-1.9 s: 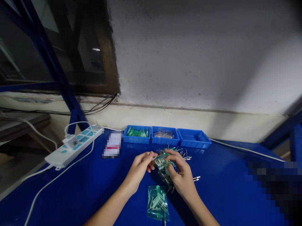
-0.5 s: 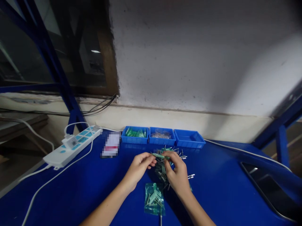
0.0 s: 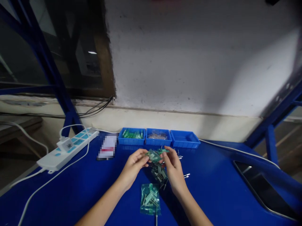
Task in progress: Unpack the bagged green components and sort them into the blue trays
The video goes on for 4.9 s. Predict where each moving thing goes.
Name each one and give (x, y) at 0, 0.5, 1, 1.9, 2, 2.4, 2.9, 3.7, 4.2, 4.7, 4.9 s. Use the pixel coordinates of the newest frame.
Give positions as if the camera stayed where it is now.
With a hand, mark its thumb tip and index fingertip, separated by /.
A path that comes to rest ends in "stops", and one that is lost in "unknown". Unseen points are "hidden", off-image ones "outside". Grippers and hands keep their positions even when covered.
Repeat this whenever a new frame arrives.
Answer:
green bag of components: (156, 155) (160, 156) (149, 153) (122, 125) (124, 127) hidden hidden hidden hidden hidden hidden
green bag of components: (150, 199) (150, 199) (150, 199) (150, 199) (150, 199) (150, 199) (150, 199) (157, 171) (147, 170) (156, 163) (157, 161)
left hand: (150, 156)/(150, 154) (149, 154)/(151, 155) (146, 152)/(144, 149) (122, 127)/(120, 121) (123, 130)/(123, 121) (127, 135)/(128, 127) (139, 140)/(136, 131) (163, 175)/(164, 164) (150, 168)/(150, 161) (153, 159)/(154, 163) (151, 156)/(153, 160)
right hand: (164, 153)/(161, 149) (161, 158)/(163, 157) (162, 162)/(156, 160) (167, 157)/(162, 157) (167, 155)/(162, 156) (178, 149)/(175, 147) (183, 149)/(181, 148) (166, 159)/(163, 152) (161, 162)/(158, 157) (161, 160)/(165, 167) (164, 161)/(162, 163)

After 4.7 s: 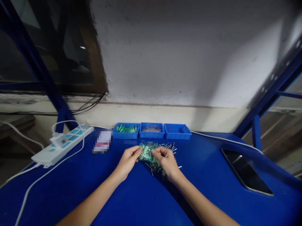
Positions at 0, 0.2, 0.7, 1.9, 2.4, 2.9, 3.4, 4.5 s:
green bag of components: (147, 153) (149, 152) (151, 151) (152, 152) (148, 149) (151, 149) (149, 153) (147, 149)
left hand: (144, 149)/(145, 154) (143, 147)/(145, 151) (145, 155)/(149, 153) (146, 154)/(151, 155) (143, 152)/(147, 151) (145, 153)/(149, 152) (145, 152)/(147, 149) (143, 148)/(146, 146)
right hand: (151, 150)/(155, 157) (154, 151)/(153, 153) (157, 148)/(153, 157) (157, 151)/(153, 144) (151, 158)/(147, 154) (155, 153)/(149, 148) (155, 160)/(149, 147) (152, 161)/(148, 154)

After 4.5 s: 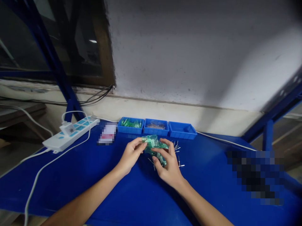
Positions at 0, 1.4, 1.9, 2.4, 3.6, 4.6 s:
green bag of components: (151, 144) (155, 147) (156, 148) (155, 148) (155, 146) (154, 149)
left hand: (148, 143)/(150, 141) (149, 146)/(149, 144) (147, 151)/(153, 152) (150, 145)/(152, 147) stops
right hand: (156, 156)/(152, 149) (164, 155)/(156, 149) (159, 147)/(158, 148) (163, 154)/(156, 150) (161, 151)/(156, 149) (163, 154)/(154, 148)

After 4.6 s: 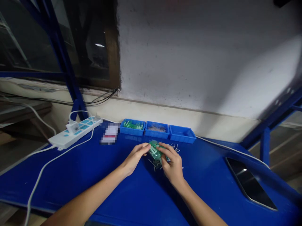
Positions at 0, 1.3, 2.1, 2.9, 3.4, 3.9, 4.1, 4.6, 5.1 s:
green bag of components: (155, 150) (154, 152) (148, 154) (119, 124) (126, 120) hidden hidden hidden hidden
left hand: (150, 146)/(153, 148) (152, 150)/(153, 147) (143, 145)/(148, 152) (121, 124)/(116, 122) (125, 120)/(124, 117) (127, 125)/(126, 127) (133, 125)/(130, 121) (153, 142)/(153, 142) (159, 153)/(163, 153)
right hand: (164, 155)/(155, 149) (161, 156)/(154, 152) (156, 158)/(149, 153) (156, 160)/(155, 164) (167, 150)/(168, 154) (172, 147)/(172, 150) (173, 146)/(174, 149) (173, 147)/(174, 149) (166, 148)/(166, 146)

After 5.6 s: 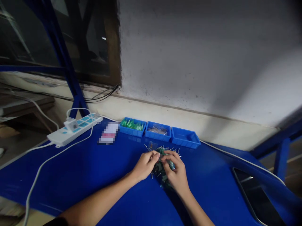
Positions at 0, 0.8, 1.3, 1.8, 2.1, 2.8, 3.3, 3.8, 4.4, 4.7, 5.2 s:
small clear plastic bag: (160, 156) (162, 155) (164, 158) (168, 159) (166, 161) (158, 159) (156, 157) (154, 144) (154, 149) (154, 148) (157, 152)
left hand: (160, 155)/(161, 161) (158, 157)/(160, 159) (159, 159)/(164, 159) (163, 164)/(169, 160) (163, 165)/(167, 161) (158, 152)/(162, 161) (157, 152)/(161, 151) (148, 147)/(152, 140) (152, 148)/(155, 148) (153, 147)/(153, 147) (156, 157)/(160, 158)
right hand: (165, 161)/(162, 162) (165, 156)/(163, 158) (166, 157)/(164, 163) (172, 160)/(171, 164) (170, 161)/(170, 166) (163, 165)/(163, 168) (158, 163)/(155, 159) (159, 142)/(158, 144) (160, 153)/(154, 149) (159, 155)/(154, 149) (160, 149)/(157, 154)

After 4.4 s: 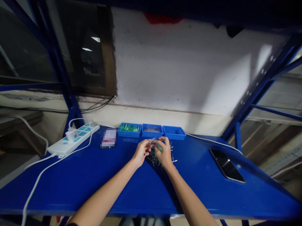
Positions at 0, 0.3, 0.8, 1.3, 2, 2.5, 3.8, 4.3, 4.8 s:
left hand: (151, 142)/(153, 142) (151, 141)/(151, 142) (155, 148)/(158, 148) (152, 143)/(151, 141) (148, 140)/(151, 142) (151, 144)/(153, 143) (150, 141)/(153, 144) (152, 145)/(154, 145) (148, 139)/(153, 145)

